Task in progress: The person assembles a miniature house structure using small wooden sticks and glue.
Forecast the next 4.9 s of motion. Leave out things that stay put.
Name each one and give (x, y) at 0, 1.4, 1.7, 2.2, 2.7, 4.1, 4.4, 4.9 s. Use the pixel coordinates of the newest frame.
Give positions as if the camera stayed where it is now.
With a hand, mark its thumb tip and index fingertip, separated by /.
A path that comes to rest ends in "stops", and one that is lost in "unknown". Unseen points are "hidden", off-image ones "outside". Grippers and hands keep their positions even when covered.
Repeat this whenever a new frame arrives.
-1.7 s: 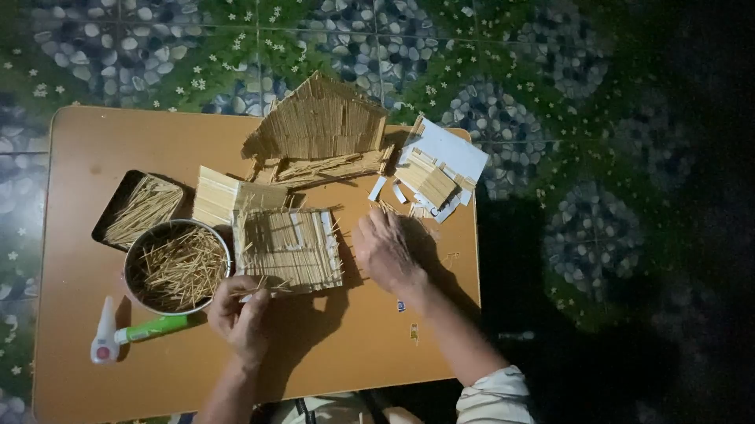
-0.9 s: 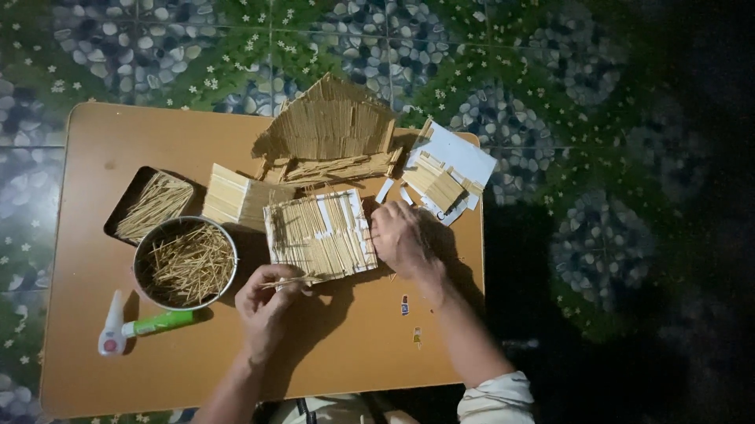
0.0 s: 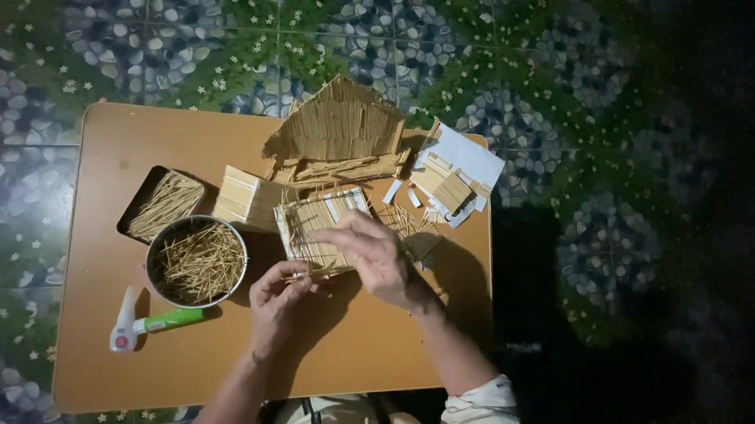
square stick panel with white paper backing: (323, 231) (331, 230) (330, 230) (331, 231) (334, 230) (343, 236) stops
right hand: (342, 242)/(314, 237) (325, 254)/(324, 247) (325, 255)/(325, 250) (328, 253)/(327, 245) (327, 255)/(328, 248) (327, 261)/(336, 267) (336, 265)/(344, 273) (332, 269)/(340, 274)

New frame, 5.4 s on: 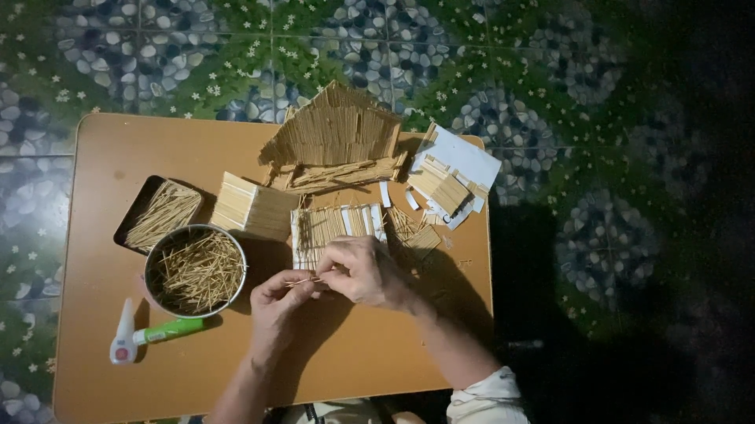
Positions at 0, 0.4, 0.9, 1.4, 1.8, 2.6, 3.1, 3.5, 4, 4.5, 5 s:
right hand: (324, 270)/(330, 277) (328, 271)/(309, 263) (327, 274)/(327, 278) (328, 270)/(312, 261) (326, 260)/(312, 249) (326, 274)/(328, 276) (328, 268)/(330, 270) (322, 276)/(327, 277) (323, 274)/(331, 280) (324, 276)/(332, 283) (327, 276)/(339, 285)

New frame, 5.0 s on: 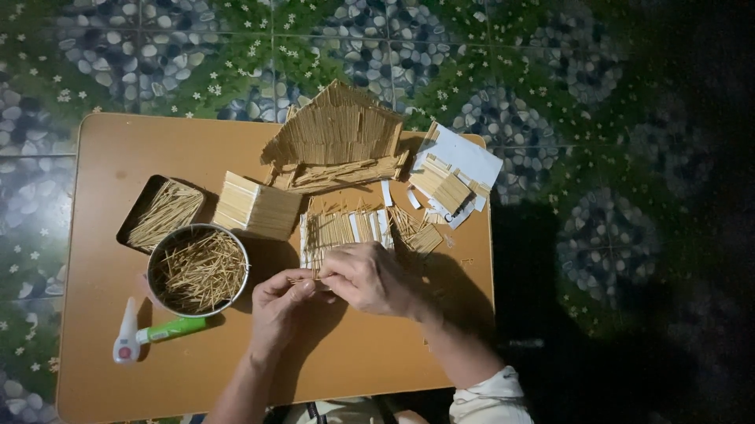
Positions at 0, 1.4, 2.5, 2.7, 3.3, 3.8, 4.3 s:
square stick panel with white paper backing: (346, 240) (343, 239) (343, 239) (344, 239) (345, 237) (349, 235) (353, 227)
small bunch of thin wooden sticks: (311, 280) (312, 279) (315, 280) (315, 280) (318, 279) (319, 276) (324, 271)
left hand: (309, 287)/(314, 274) (308, 285)/(312, 273) (311, 288)/(315, 276) (311, 286)/(313, 272) (313, 288)/(316, 274) (321, 288)/(323, 267) (319, 288)/(302, 257)
right hand: (327, 276)/(339, 284) (323, 276)/(334, 286) (326, 272)/(332, 278) (325, 272)/(332, 279) (330, 274)/(335, 276) (337, 264)/(343, 269) (334, 254)/(342, 258)

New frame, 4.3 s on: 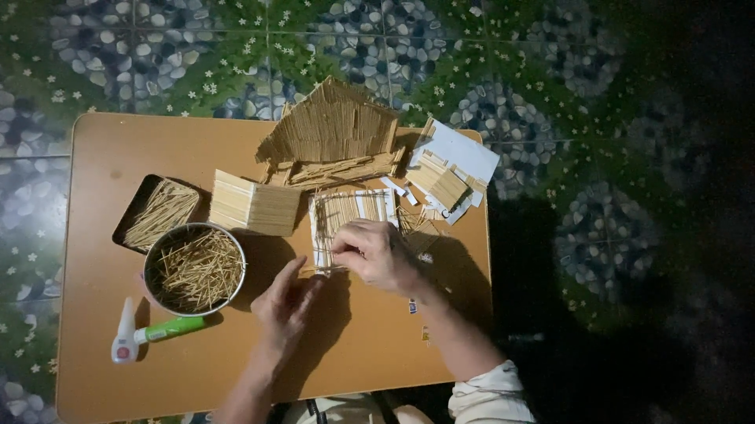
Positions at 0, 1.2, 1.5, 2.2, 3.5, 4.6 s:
left hand: (318, 287)/(300, 256) (318, 298)/(325, 267) (339, 306)/(327, 257) (309, 282)/(311, 275) (317, 275)/(297, 257) (319, 272)/(317, 273)
right hand: (332, 253)/(341, 257) (345, 253)/(344, 256) (345, 252)/(347, 259) (335, 268)/(333, 273) (339, 247)/(334, 256) (338, 273)/(332, 273)

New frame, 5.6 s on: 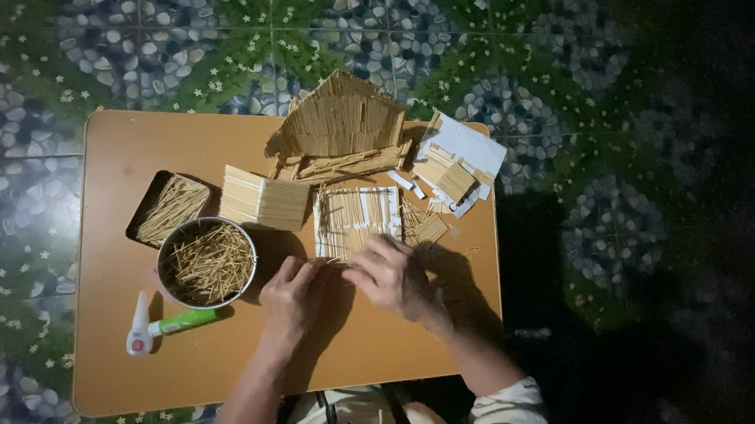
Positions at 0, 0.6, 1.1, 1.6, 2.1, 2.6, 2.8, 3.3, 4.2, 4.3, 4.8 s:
right hand: (341, 270)/(352, 269) (335, 263)/(348, 268) (337, 260)/(345, 271) (335, 262)/(339, 270) (343, 261)/(343, 273) (337, 262)/(339, 271) (333, 264)/(338, 271) (336, 261)/(338, 268) (350, 248)/(338, 247) (350, 250)/(342, 254) (354, 271)/(356, 277)

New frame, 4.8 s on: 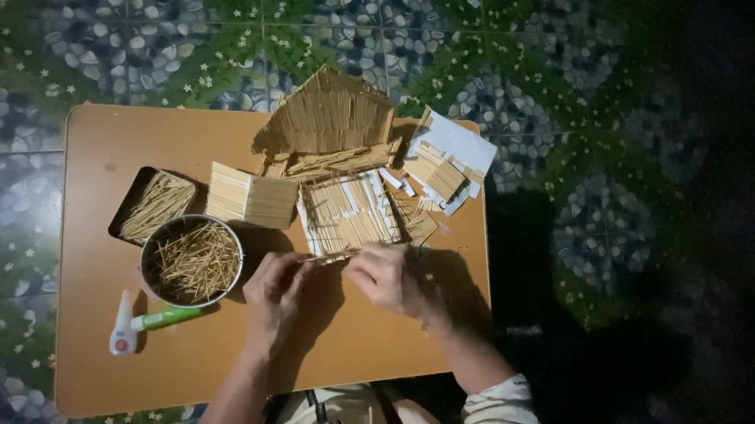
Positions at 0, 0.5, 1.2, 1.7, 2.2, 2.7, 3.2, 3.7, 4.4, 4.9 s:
small bunch of thin wooden sticks: (327, 257) (322, 254) (327, 262) (318, 274) (320, 274) (317, 275) (317, 275) (312, 274) (323, 266) (323, 267)
left hand: (312, 264)/(307, 262) (312, 260)/(301, 257) (299, 287)/(292, 273) (318, 308)/(327, 277) (329, 298)/(327, 287) (320, 313)/(322, 287) (318, 311)/(318, 293) (305, 293)/(287, 266) (315, 274)/(317, 263) (312, 270)/(312, 263)
right hand: (349, 270)/(352, 276) (337, 280)/(336, 279) (350, 266)/(357, 279) (342, 288)/(354, 299) (343, 291)/(347, 294) (342, 292)/(351, 301) (334, 297)/(346, 303) (350, 271)/(351, 285) (332, 267)/(334, 265) (336, 265)/(334, 263)

